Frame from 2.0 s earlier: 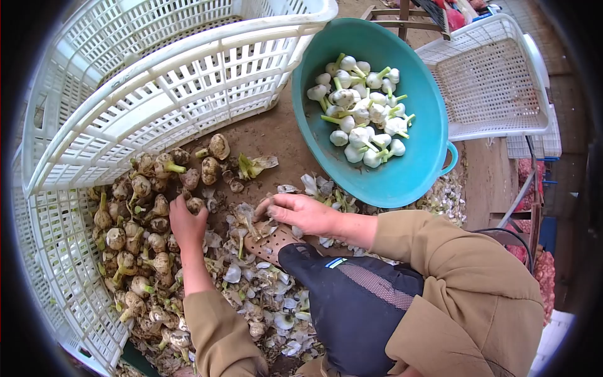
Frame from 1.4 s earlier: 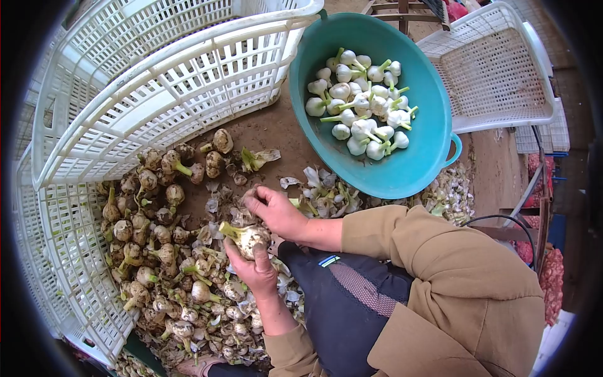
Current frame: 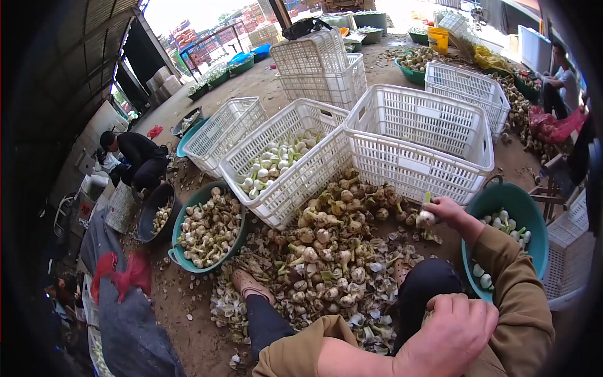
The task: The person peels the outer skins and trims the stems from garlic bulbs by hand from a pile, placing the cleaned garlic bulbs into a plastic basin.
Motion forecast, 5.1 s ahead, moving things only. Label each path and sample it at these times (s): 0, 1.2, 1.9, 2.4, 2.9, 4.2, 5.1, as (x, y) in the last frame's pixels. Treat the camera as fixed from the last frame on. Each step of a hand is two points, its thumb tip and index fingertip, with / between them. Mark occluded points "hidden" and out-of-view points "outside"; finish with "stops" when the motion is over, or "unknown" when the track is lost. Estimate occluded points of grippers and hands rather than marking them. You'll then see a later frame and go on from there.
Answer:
garlic bulb: hidden (356, 339) (382, 292) (377, 296) (371, 302) (374, 316) (497, 226)
small red-tipped knife: hidden hidden (405, 277) (398, 281) (392, 288) hidden hidden
left hand: (476, 331)/(474, 312) (336, 333)/(341, 325) (374, 326)/(366, 312) (367, 322)/(359, 319) (350, 316)/(347, 308) (369, 321)/(365, 317) (332, 299)/(336, 285)
right hand: (422, 205)/(426, 212) (376, 343)/(372, 334) (391, 287)/(396, 283) (382, 299)/(391, 293) (378, 300)/(386, 298) (378, 301)/(378, 307) (500, 243)/(485, 236)

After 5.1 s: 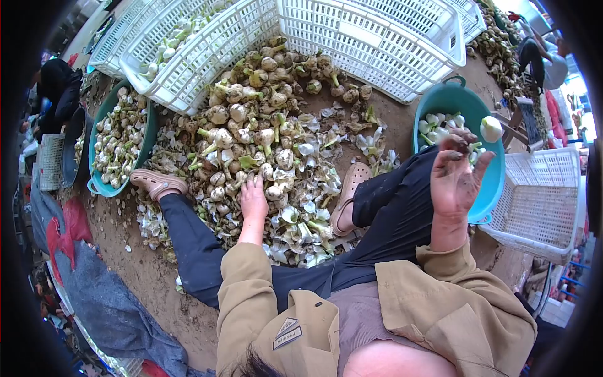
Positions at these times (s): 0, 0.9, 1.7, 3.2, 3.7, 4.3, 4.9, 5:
garlic bulb: hidden (315, 217) (286, 222) (301, 212) (294, 206) (292, 218) (300, 221) (301, 223)
left hand: (257, 193)/(259, 175) (291, 209)/(309, 200) (265, 209)/(272, 204) (298, 229)/(293, 223) (291, 219)/(290, 223) (284, 221)/(277, 228) (284, 225)/(281, 216) (286, 226)/(282, 221)
right hand: (492, 154)/(473, 136) (329, 177)/(317, 179) (310, 237)/(304, 221) (310, 213)/(307, 205) (308, 223)/(304, 213) (304, 231)/(301, 221) (312, 198)/(306, 195) (310, 201)/(305, 198)

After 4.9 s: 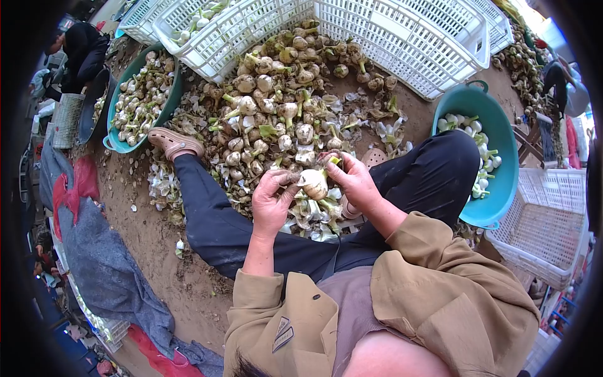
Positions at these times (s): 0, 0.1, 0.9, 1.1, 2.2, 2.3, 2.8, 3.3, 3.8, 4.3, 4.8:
garlic bulb: (314, 184) (314, 186) (320, 183) (327, 169) hidden hidden hidden hidden hidden hidden hidden
garlic bulb: hidden hidden hidden hidden (314, 169) (320, 166) (327, 183) (327, 183) (327, 183) hidden hidden
garlic bulb: hidden hidden hidden hidden hidden hidden hidden hidden (295, 189) (328, 175) (326, 169)
small red-tipped knife: hidden hidden hidden hidden (342, 143) (346, 142) (365, 135) (336, 150) (338, 148) (344, 147) hidden
left hand: (298, 185)/(295, 176) (300, 186)/(296, 181) (309, 186)/(307, 181) (313, 215)/(315, 208) (319, 172)/(309, 157) (330, 177)/(313, 155) (276, 180)/(272, 184) (293, 199)/(282, 183) (302, 190)/(290, 191) (340, 176)/(324, 159) (323, 177)/(313, 159)
right hand: (329, 161)/(323, 159) (326, 165)/(322, 163) (329, 159)/(328, 166) (345, 155)/(341, 161) (329, 149)/(322, 144) (332, 150)/(323, 148) (363, 136)/(356, 133) (332, 152)/(327, 154) (332, 151)/(327, 154) (332, 154)/(325, 154) (356, 142)/(345, 142)

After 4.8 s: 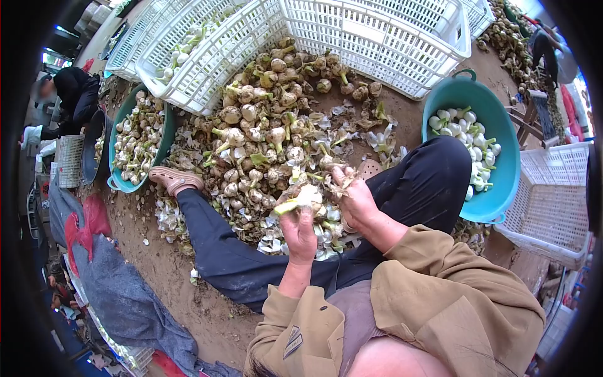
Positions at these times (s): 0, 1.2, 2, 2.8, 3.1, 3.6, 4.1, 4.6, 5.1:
garlic bulb: (308, 199) (330, 159) (303, 218) (316, 191) (317, 186) (475, 100) hidden hidden hidden
left hand: (305, 208)/(295, 191) (310, 239)/(309, 230) (292, 219)/(283, 217) (309, 228)/(304, 225) (302, 245)/(290, 234) (346, 331)/(343, 291) (365, 327)/(369, 304) (282, 199)/(275, 192) (299, 209)/(291, 193)
right hand: (337, 166)/(327, 166) (348, 159)/(325, 157) (303, 209)/(298, 201) (325, 170)/(320, 177) (329, 168)/(321, 171) (517, 106)/(518, 101) (323, 160)/(308, 154) (303, 187)/(302, 183) (305, 191)/(306, 192)

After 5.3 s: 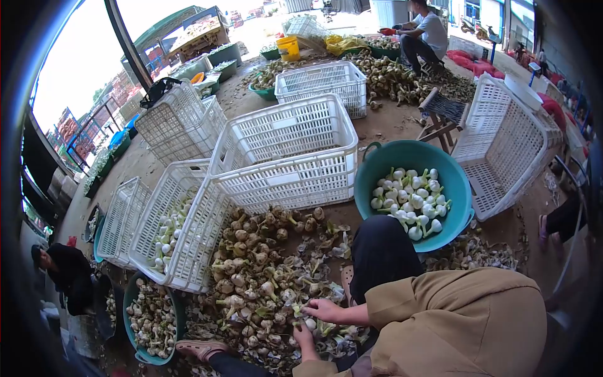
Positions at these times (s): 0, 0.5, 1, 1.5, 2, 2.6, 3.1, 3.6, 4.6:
garlic bulb: (309, 324) (307, 331) (299, 327) (302, 331) (306, 334) (301, 341) (300, 329) (294, 316) (301, 296)
small red-tipped knife: hidden (293, 305) hidden hidden hidden (294, 323) (296, 308) (302, 290) hidden
left hand: (301, 320)/(298, 320) (285, 328)/(294, 316) (284, 331)/(276, 323) (290, 339)/(285, 337) (299, 347)/(292, 344) (280, 341)/(282, 339) (280, 333)/(281, 331) (300, 326)/(289, 322) (264, 363)/(264, 363)
right hand: (300, 310)/(304, 311) (291, 316)/(291, 322) (299, 309)/(293, 325) (297, 319)/(298, 328) (297, 327)/(302, 329) (310, 345)/(288, 333) (299, 326)/(295, 320) (298, 307)/(296, 303) (303, 284)/(306, 283)

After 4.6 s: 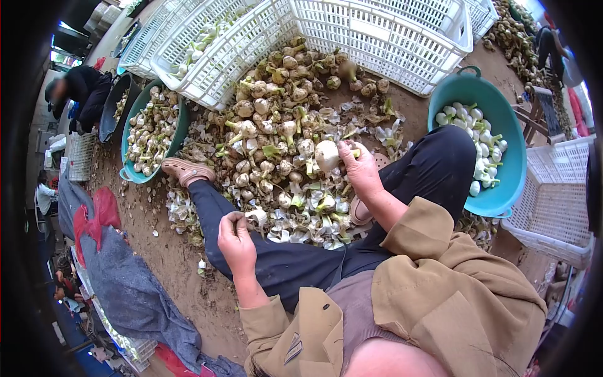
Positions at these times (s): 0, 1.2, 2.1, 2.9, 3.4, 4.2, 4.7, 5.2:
garlic bulb: (327, 156) (311, 179) (479, 109) hidden hidden hidden hidden hidden
garlic bulb: hidden hidden hidden (322, 187) (310, 184) (290, 205) (315, 190) (314, 180)
small red-tipped knife: hidden (326, 159) (403, 98) (328, 154) (320, 163) (305, 181) (326, 154) (331, 150)
left hand: (242, 217)/(241, 217) (300, 206)/(297, 208) (325, 210)/(322, 196) (302, 176)/(310, 162) (299, 182)/(285, 166) (264, 193)/(270, 193) (279, 189)/(284, 187) (311, 190)/(305, 180)
right hand: (339, 144)/(339, 144) (316, 179)/(325, 176) (439, 114)/(420, 103) (318, 167)/(310, 167) (321, 169)/(306, 171) (301, 222)/(288, 196) (318, 175)/(318, 172) (320, 172)/(319, 165)

